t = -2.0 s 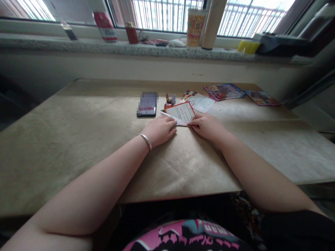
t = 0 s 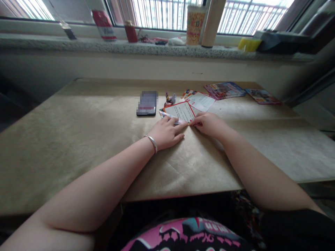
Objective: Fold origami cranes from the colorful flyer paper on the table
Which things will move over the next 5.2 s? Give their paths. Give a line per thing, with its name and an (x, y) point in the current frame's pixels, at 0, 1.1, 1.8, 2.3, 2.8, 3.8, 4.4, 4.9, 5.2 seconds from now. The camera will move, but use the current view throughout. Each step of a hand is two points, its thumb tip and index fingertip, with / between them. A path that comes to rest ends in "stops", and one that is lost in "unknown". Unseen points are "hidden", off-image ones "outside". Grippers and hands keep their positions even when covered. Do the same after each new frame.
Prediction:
left hand: (184, 135)/(186, 123) (184, 133)/(187, 124) (184, 134)/(187, 124) (183, 135)/(185, 124) (181, 127)/(183, 125) (170, 122)/(165, 128) (165, 124)/(163, 127) (169, 126)/(167, 127) (173, 127)/(174, 128)
right hand: (195, 124)/(189, 126) (204, 127)/(198, 129) (206, 123)/(201, 126) (194, 125)/(188, 127) (194, 126)/(188, 129) (193, 127)/(187, 129) (194, 126)/(188, 128) (191, 125)/(189, 126) (188, 127)/(186, 128)

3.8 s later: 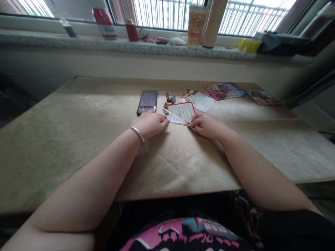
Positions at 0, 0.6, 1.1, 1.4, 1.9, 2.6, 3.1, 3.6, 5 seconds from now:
red-bordered colorful flyer paper: (180, 114) (178, 114) (179, 114) (181, 117) (181, 119) (182, 121) (180, 122) (178, 119) (183, 120)
left hand: (170, 122)/(166, 128) (165, 124)/(163, 127) (169, 125)/(167, 126) (173, 126)/(174, 127) (180, 127)/(178, 128) (176, 123)/(174, 125) (171, 118)/(169, 119) (165, 114)/(164, 115) (181, 130)/(174, 128)
right hand: (193, 127)/(187, 128) (194, 126)/(188, 128) (191, 125)/(189, 125) (188, 126)/(186, 127) (186, 129)/(186, 129) (190, 129)/(191, 128) (195, 127)/(196, 126) (197, 128)/(199, 126) (189, 129)/(191, 129)

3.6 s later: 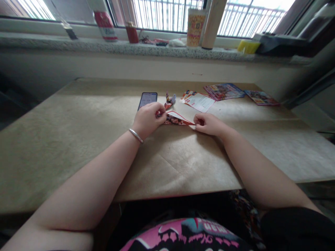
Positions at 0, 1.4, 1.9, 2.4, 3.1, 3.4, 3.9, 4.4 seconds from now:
red-bordered colorful flyer paper: (177, 119) (183, 120) (183, 119) (185, 118) (185, 122) (181, 123) (183, 121) (183, 121)
left hand: (165, 114)/(164, 115) (180, 130)/(174, 128) (179, 130)/(173, 127) (179, 131)/(183, 131) (176, 128)/(178, 126) (178, 131)/(178, 123) (176, 129)/(178, 125) (177, 131)/(177, 126)
right hand: (196, 128)/(198, 127) (188, 130)/(190, 130) (189, 130)/(191, 130) (194, 121)/(189, 122) (192, 125)/(188, 125) (189, 131)/(187, 129) (188, 132)/(185, 129) (186, 136)/(183, 129)

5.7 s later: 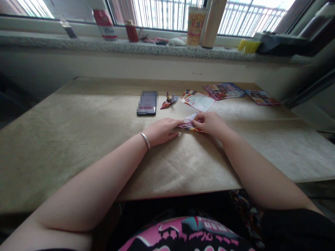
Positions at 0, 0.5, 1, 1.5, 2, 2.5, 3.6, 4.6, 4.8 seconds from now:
left hand: (178, 134)/(183, 124) (178, 134)/(183, 127) (180, 136)/(184, 126) (180, 139)/(187, 128) (180, 138)/(185, 129) (179, 136)/(180, 133) (180, 137)/(182, 130) (180, 136)/(177, 131) (180, 136)/(177, 131)

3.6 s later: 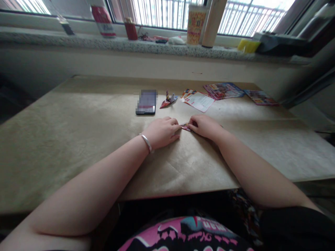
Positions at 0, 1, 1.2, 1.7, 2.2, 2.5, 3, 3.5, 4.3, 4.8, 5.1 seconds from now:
red-bordered colorful flyer paper: (186, 127) (185, 127) (185, 127) (184, 127) (185, 127) (185, 127) (185, 127) (185, 127) (190, 115) stops
left hand: (179, 137)/(181, 129) (180, 135)/(177, 131) (180, 135)/(177, 131) (177, 132)/(174, 132) (177, 130)/(178, 128) (177, 132)/(178, 131) (176, 130)/(174, 130) (176, 130)/(179, 128) (176, 134)/(180, 131) stops
right hand: (187, 126)/(191, 128) (187, 126)/(191, 127) (188, 125)/(191, 127) (187, 126)/(191, 128) (188, 126)/(191, 128) (188, 126)/(191, 128) (188, 126)/(191, 128) (187, 126)/(191, 128) (187, 125)/(184, 127) (187, 126)/(183, 128) (187, 126)/(181, 128)

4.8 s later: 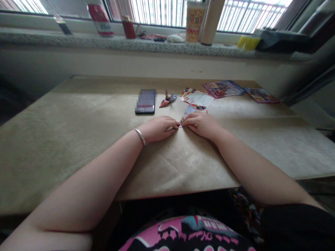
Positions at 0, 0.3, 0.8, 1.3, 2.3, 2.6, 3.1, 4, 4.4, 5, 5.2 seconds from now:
red-bordered colorful flyer paper: (190, 113) (190, 112) (184, 113) (184, 112) (185, 113) (185, 113) (185, 113) (186, 115) (181, 114) (179, 122) (180, 123)
left hand: (175, 130)/(179, 131) (175, 131)/(178, 132) (178, 133)/(181, 133) (179, 135)/(182, 133) (180, 136)/(183, 133) (179, 137)/(183, 133) (179, 136)/(183, 133) (176, 130)/(175, 129) (175, 126)/(174, 127) stops
right hand: (187, 125)/(183, 127) (187, 125)/(181, 128) (186, 123)/(181, 128) (190, 125)/(183, 128) (196, 117)/(191, 119) (198, 115)/(194, 115) (201, 113)/(196, 113) (200, 116)/(195, 111) (185, 123)/(184, 123) (181, 126)/(181, 126) (183, 125)/(183, 127)

